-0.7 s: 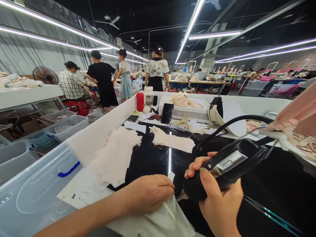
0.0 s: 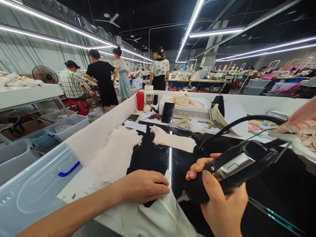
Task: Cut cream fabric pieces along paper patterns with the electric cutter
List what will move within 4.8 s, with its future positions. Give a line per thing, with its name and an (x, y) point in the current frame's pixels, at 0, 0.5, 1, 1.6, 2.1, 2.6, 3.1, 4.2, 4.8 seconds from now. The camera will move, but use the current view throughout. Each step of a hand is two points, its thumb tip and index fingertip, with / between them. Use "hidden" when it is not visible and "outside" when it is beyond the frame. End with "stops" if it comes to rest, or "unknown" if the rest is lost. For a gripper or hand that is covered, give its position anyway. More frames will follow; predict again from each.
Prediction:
black electric cutter: (230, 170) (228, 170) (228, 170) (224, 170) (225, 169) (225, 168) (220, 161) (213, 153) (232, 151)
cream fabric piece with seam: (163, 214) (162, 214) (164, 216) (166, 198) (167, 212) (167, 216) (167, 216) (165, 216) (163, 214)
left hand: (166, 196)/(169, 194) (167, 199)/(169, 197) (166, 211)/(171, 201) (168, 216)/(174, 202) (167, 215)/(173, 202) (167, 214)/(174, 202) (167, 215)/(175, 203) (167, 216)/(176, 203) (166, 192)/(173, 185)
right hand: (200, 166)/(212, 158) (199, 167)/(211, 159) (200, 167)/(211, 158) (198, 165)/(209, 159) (198, 165)/(210, 159) (200, 163)/(212, 158) (193, 158)/(206, 153) (190, 149)/(202, 146) (208, 152)/(219, 147)

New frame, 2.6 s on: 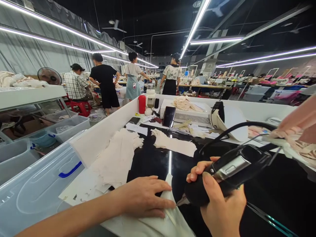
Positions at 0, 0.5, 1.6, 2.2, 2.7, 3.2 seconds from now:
black electric cutter: (226, 173) (221, 166) (214, 157) (233, 156) (281, 150) (281, 150)
cream fabric piece with seam: (168, 221) (167, 221) (166, 221) (164, 219) (173, 210) (189, 206)
left hand: (167, 218)/(175, 207) (168, 219)/(175, 208) (168, 220)/(177, 208) (167, 196)/(174, 189) (177, 191)/(181, 198) (179, 190)/(182, 199)
right hand: (202, 167)/(213, 163) (195, 162)/(207, 157) (192, 153)/(203, 151) (209, 156)/(220, 152) (231, 183)/(225, 176) (201, 208)/(185, 208)

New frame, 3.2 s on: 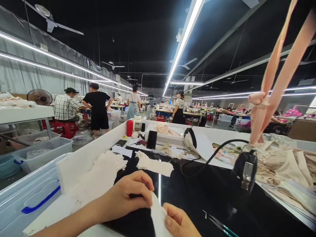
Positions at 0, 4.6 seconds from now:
left hand: (150, 202)/(151, 209) (117, 163)/(114, 166)
right hand: (166, 217)/(159, 229) (136, 188)/(135, 189)

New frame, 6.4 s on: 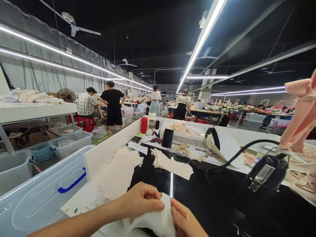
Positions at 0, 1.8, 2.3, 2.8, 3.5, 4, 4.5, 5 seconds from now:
black electric cutter: (264, 178) hidden hidden (216, 172) (216, 170) (219, 170) (222, 170) (219, 169)
cream fabric piece with seam: (157, 221) hidden hidden (173, 228) (177, 236) outside outside outside

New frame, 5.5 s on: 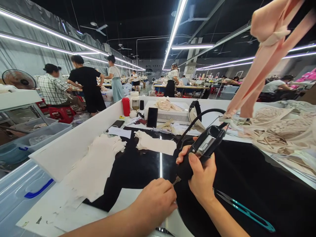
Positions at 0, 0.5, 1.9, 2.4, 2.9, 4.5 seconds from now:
black electric cutter: (201, 150) (201, 150) hidden (204, 150) (203, 151) (211, 151)
cream fabric piece with seam: (158, 214) (155, 214) hidden (143, 208) (144, 207) hidden

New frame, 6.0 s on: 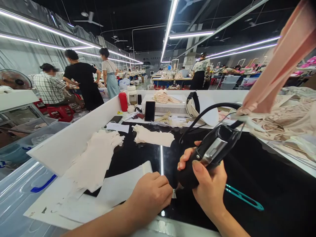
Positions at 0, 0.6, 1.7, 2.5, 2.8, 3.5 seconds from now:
black electric cutter: (208, 155) (211, 152) (215, 158) (219, 160) (215, 150) (199, 150)
left hand: (171, 187)/(169, 195) (170, 190)/(165, 201) (171, 193)/(166, 201) (164, 192)/(162, 196) (164, 192)/(163, 196) (163, 190)/(160, 198)
right hand: (191, 158)/(196, 146) (193, 155)/(198, 144) (195, 162)/(199, 149) (198, 161)/(202, 150) (193, 152)/(200, 142) (181, 151)/(190, 142)

